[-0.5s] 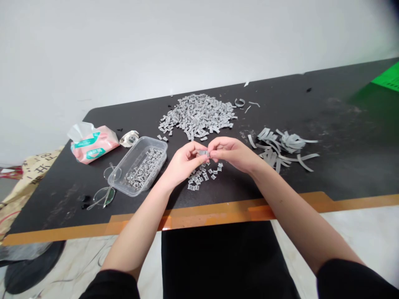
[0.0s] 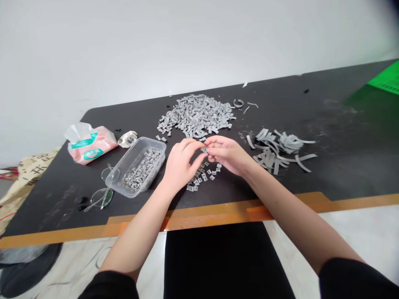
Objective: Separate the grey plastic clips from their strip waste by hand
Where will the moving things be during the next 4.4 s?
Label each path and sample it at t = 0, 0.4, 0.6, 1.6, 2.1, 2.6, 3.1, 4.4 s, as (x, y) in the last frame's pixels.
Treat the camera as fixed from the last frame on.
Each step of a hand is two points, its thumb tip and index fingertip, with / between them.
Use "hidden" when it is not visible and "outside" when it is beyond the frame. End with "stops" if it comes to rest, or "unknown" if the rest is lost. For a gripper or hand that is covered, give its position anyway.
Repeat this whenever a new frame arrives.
left hand: (205, 154)/(205, 148) (206, 154)/(204, 153) (207, 154)/(205, 153) (204, 152)/(201, 154) (204, 152)/(201, 154) (205, 153)/(199, 156) (201, 152)/(198, 155) (200, 155)/(199, 151)
right hand: (205, 152)/(206, 147) (204, 152)/(206, 150) (205, 152)/(207, 150) (202, 155)/(203, 151) (202, 156)/(203, 152) (202, 158)/(203, 156) (201, 158)/(199, 154) (205, 147)/(203, 137)

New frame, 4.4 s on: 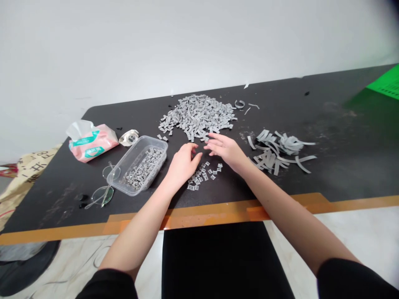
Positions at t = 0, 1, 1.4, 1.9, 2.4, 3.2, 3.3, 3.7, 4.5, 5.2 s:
grey strip: (251, 143) (246, 142) (245, 142) (241, 144) (213, 152) (211, 149) (211, 149) (211, 149) (211, 147) (205, 154)
small grey buckle clip: hidden (208, 158) (208, 157) (208, 157) (209, 153) (209, 150) (209, 149) (210, 149) (206, 148) (208, 154)
left hand: (201, 154)/(201, 151) (206, 160)/(206, 160) (206, 159)/(205, 158) (207, 159)/(206, 159) (211, 153)/(207, 153) (210, 153)/(207, 150) (209, 152)/(207, 150) (209, 152)/(208, 150) (208, 150)/(205, 149) (209, 157)/(209, 157)
right hand: (206, 146)/(205, 137) (244, 147)/(242, 148) (247, 147)/(244, 145) (245, 149)/(240, 142) (214, 156)/(213, 150) (212, 150)/(213, 153) (212, 151)/(214, 154) (211, 151)/(215, 157) (214, 152)/(210, 147) (207, 155)/(211, 153)

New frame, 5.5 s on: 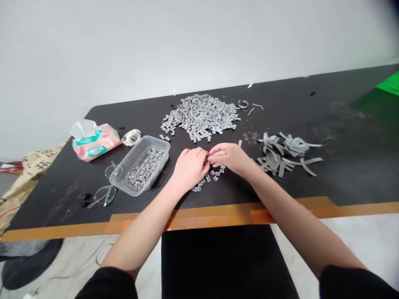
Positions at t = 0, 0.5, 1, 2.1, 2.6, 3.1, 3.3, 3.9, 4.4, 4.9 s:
grey strip: (208, 157) (209, 156) (207, 156) (205, 149) (211, 146) (210, 148) (209, 147) (210, 151) (210, 148) (208, 150)
small grey buckle clip: (211, 156) (211, 156) (210, 155) (209, 150) (211, 148) (210, 150) (209, 149) (210, 151) (210, 148) (208, 150)
left hand: (207, 160)/(207, 159) (209, 157)/(207, 158) (207, 159)/(204, 159) (213, 154)/(208, 152) (211, 152)/(212, 151) (214, 154)/(213, 153) (210, 152)/(209, 156) (212, 150)/(203, 158) (210, 151)/(207, 154) (209, 152)/(203, 158)
right hand: (206, 160)/(209, 156) (210, 155)/(211, 157) (210, 156)/(214, 156) (213, 155)/(211, 152) (210, 152)/(213, 149) (207, 153)/(212, 151) (207, 152)/(210, 151) (210, 149)/(208, 152) stops

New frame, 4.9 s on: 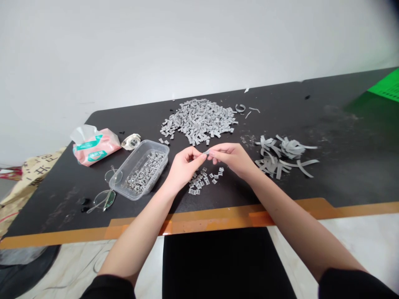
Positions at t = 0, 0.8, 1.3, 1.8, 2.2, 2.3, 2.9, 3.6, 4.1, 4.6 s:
grey strip: (238, 147) (238, 147) (238, 147) (238, 147) (229, 152) (225, 151) (213, 156) (213, 155) (212, 155) (208, 154)
left hand: (208, 155)/(201, 161) (205, 153)/(202, 158) (207, 155)/(204, 161) (204, 166)/(202, 167) (204, 169)/(204, 171) (203, 168)/(204, 170) (207, 163)/(208, 163) (208, 154)/(206, 152) (211, 159)/(208, 152) (209, 157)/(205, 150)
right hand: (209, 153)/(207, 157) (208, 154)/(204, 157) (209, 154)/(207, 155) (230, 140)/(229, 137) (234, 153)/(233, 154) (230, 153)/(229, 154) (214, 158)/(214, 155) (211, 157)/(213, 158) (209, 158)/(215, 163) (210, 153)/(211, 154)

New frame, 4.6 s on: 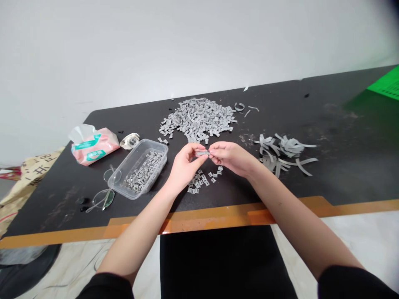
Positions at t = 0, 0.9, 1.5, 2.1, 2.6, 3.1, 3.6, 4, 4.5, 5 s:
left hand: (208, 156)/(203, 149) (210, 157)/(205, 154) (205, 161)/(210, 155) (202, 162)/(209, 153) (206, 160)/(209, 155) (208, 155)/(206, 150) (205, 151)/(204, 151) (207, 155)/(205, 157) (205, 157)/(203, 160) (203, 157)/(201, 159)

